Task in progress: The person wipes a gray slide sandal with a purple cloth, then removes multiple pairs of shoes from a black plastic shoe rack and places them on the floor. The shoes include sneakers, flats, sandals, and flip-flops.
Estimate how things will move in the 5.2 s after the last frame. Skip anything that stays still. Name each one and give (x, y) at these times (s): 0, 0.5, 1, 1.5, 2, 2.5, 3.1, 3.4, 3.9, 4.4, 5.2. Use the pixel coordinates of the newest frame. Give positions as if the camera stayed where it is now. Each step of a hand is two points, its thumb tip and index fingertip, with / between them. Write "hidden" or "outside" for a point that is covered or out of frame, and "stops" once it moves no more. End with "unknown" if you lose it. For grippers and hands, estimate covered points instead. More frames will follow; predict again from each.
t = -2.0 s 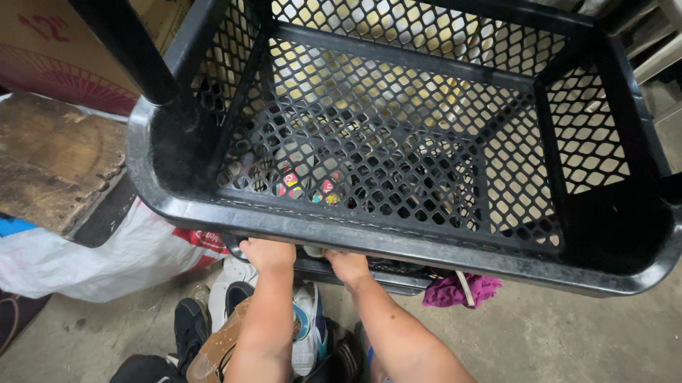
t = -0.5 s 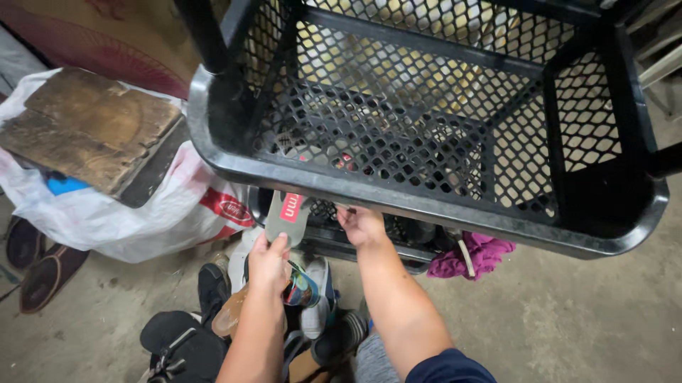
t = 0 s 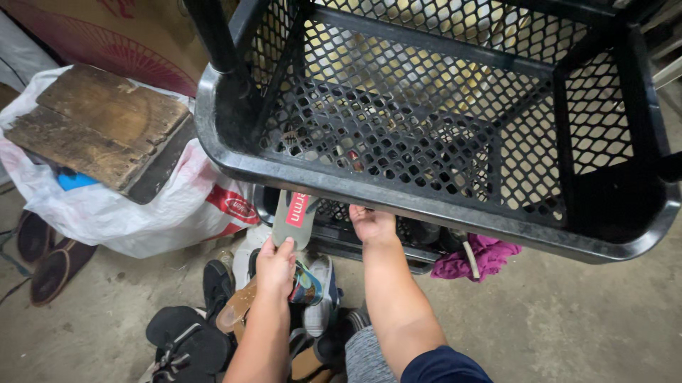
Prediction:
gray flip-flop with red logo: (297, 204) (303, 203) (304, 207) (300, 206) (276, 227) (197, 304) (162, 316) stops
gray flip-flop with red logo: (352, 165) (351, 161) (344, 168) (366, 148) (328, 217) (244, 277) (180, 297) stops
black strappy sandal: hidden hidden hidden hidden hidden (425, 212) (425, 212) (425, 212) (425, 212) (425, 212) (415, 199)
left hand: (290, 238)/(287, 228) (296, 241)/(293, 232) (295, 240)/(293, 232) (294, 240)/(292, 232) (262, 290)/(257, 277) (175, 381)/(173, 369) (260, 361)/(259, 342) (305, 342)/(302, 323) (390, 311)/(381, 291) (402, 289)/(389, 272) (395, 259)/(385, 246)
right hand: (382, 191)/(370, 185) (376, 186)/(364, 182) (351, 211)/(352, 207) (372, 182)/(366, 175) (335, 280)/(334, 263) (252, 348)/(247, 330) (287, 345)/(290, 330) (331, 320)/(332, 310) (412, 289)/(412, 278) (403, 259)/(401, 251) (403, 207)/(401, 204)

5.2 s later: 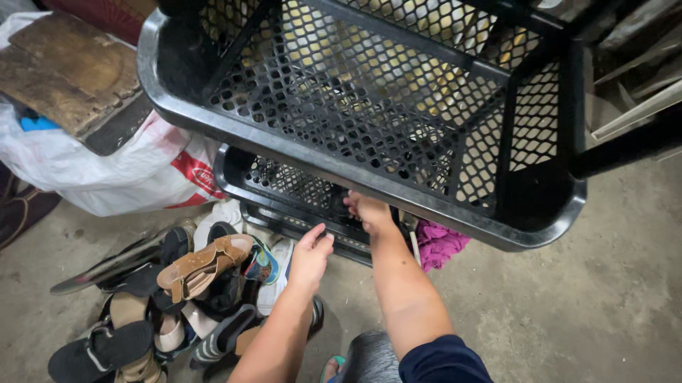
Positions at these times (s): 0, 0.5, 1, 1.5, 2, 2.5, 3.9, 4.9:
black strappy sandal: (341, 202) (341, 202) (341, 202) (335, 207) (332, 202) (267, 191) (112, 301) (112, 301)
black strappy sandal: (365, 186) (358, 183) (366, 193) (366, 214) (366, 216) (326, 212) (156, 325) (156, 325)
glossy black heel with straps: hidden hidden hidden hidden hidden hidden (373, 215) (402, 219)
left hand: (330, 237)/(325, 225) (332, 235)/(327, 224) (334, 232)/(324, 217) (344, 221)/(336, 200) (342, 207)/(338, 194) (272, 235)/(263, 223) (187, 331)/(177, 317) (365, 269)/(363, 250)
right hand: (352, 192)/(351, 189) (350, 184)/(349, 180) (362, 185)/(357, 180) (375, 221)/(374, 217) (380, 235)/(380, 230) (334, 238)/(333, 233) (204, 317)/(204, 304) (375, 250)/(380, 240)

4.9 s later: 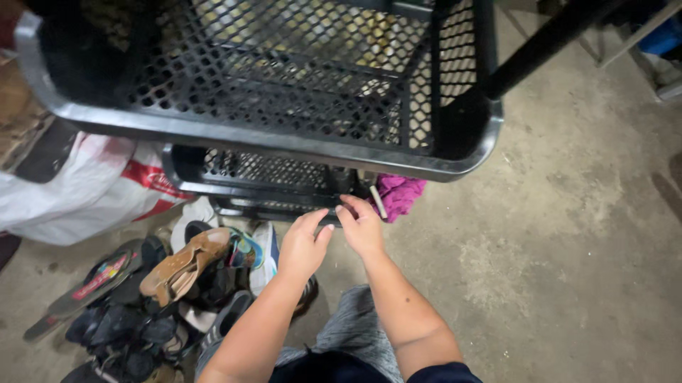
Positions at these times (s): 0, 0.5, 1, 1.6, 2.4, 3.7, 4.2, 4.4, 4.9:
glossy black heel with straps: hidden hidden hidden hidden (319, 138) (327, 135) (327, 125) (315, 127) (257, 165)
glossy black heel with straps: (360, 174) (373, 173) (372, 156) (375, 146) (380, 141) (387, 137) (383, 134) (370, 134) (300, 181)
left hand: (330, 228)/(326, 211) (342, 207)/(336, 190) (332, 209)/(323, 193) (345, 201)/(338, 185) (339, 168)/(330, 164) (349, 137)/(338, 124) (335, 151)/(327, 145) (317, 157)/(312, 147) (255, 225)/(239, 216)
right hand: (340, 210)/(343, 199) (363, 168)/(368, 157) (360, 143)/(361, 133) (364, 151)/(365, 144) (381, 182)/(385, 176) (398, 193)/(405, 185) (394, 192)/(402, 184) (380, 195)/(389, 186) (306, 249)/(312, 239)

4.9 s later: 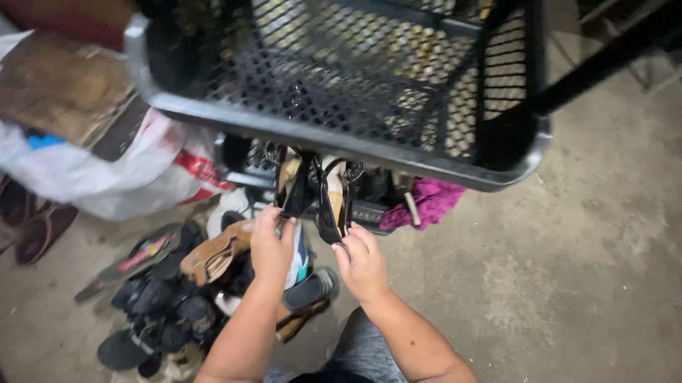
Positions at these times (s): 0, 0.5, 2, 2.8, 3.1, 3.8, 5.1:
glossy black heel with straps: (294, 165) (220, 231) (132, 312) stops
glossy black heel with straps: (335, 183) (253, 233) (169, 308) (169, 308) (169, 308) (169, 308) hidden
black pump with cream insole: hidden (371, 176) (371, 176) (377, 168) (372, 168) (329, 154) (168, 286)
black pump with cream insole: hidden (397, 177) (397, 177) (405, 170) (403, 171) (371, 156) (207, 270)
left hand: (292, 220)/(278, 209) (212, 302)/(197, 294) (330, 251)/(328, 240) (378, 207)/(367, 177) (373, 207)/(367, 182) (343, 209)/(335, 197) (185, 345)/(172, 337)
right hand: (336, 247)/(344, 238) (252, 312)/(255, 299) (358, 239)/(365, 232) (397, 207)/(405, 185) (400, 192)/(402, 192) (378, 210)/(379, 199) (216, 342)/(204, 335)

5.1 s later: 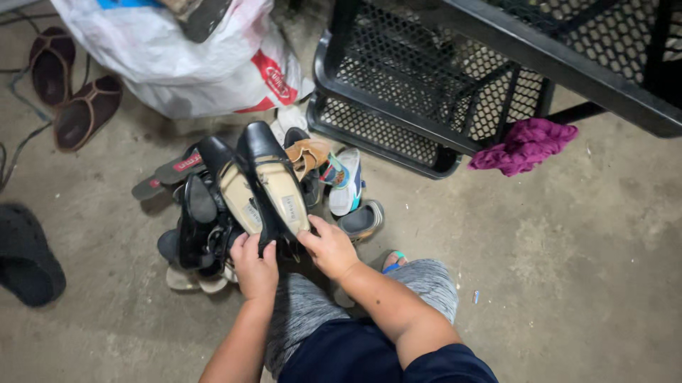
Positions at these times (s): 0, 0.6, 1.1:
black pump with cream insole: (233, 191) (225, 221) (225, 221)
black pump with cream insole: (274, 183) (257, 199) (257, 199)
left hand: (272, 244)/(260, 235) (287, 245)/(282, 227) (336, 225)/(336, 211)
right hand: (308, 245)/(300, 236) (295, 253)/(288, 237) (353, 230)/(354, 213)

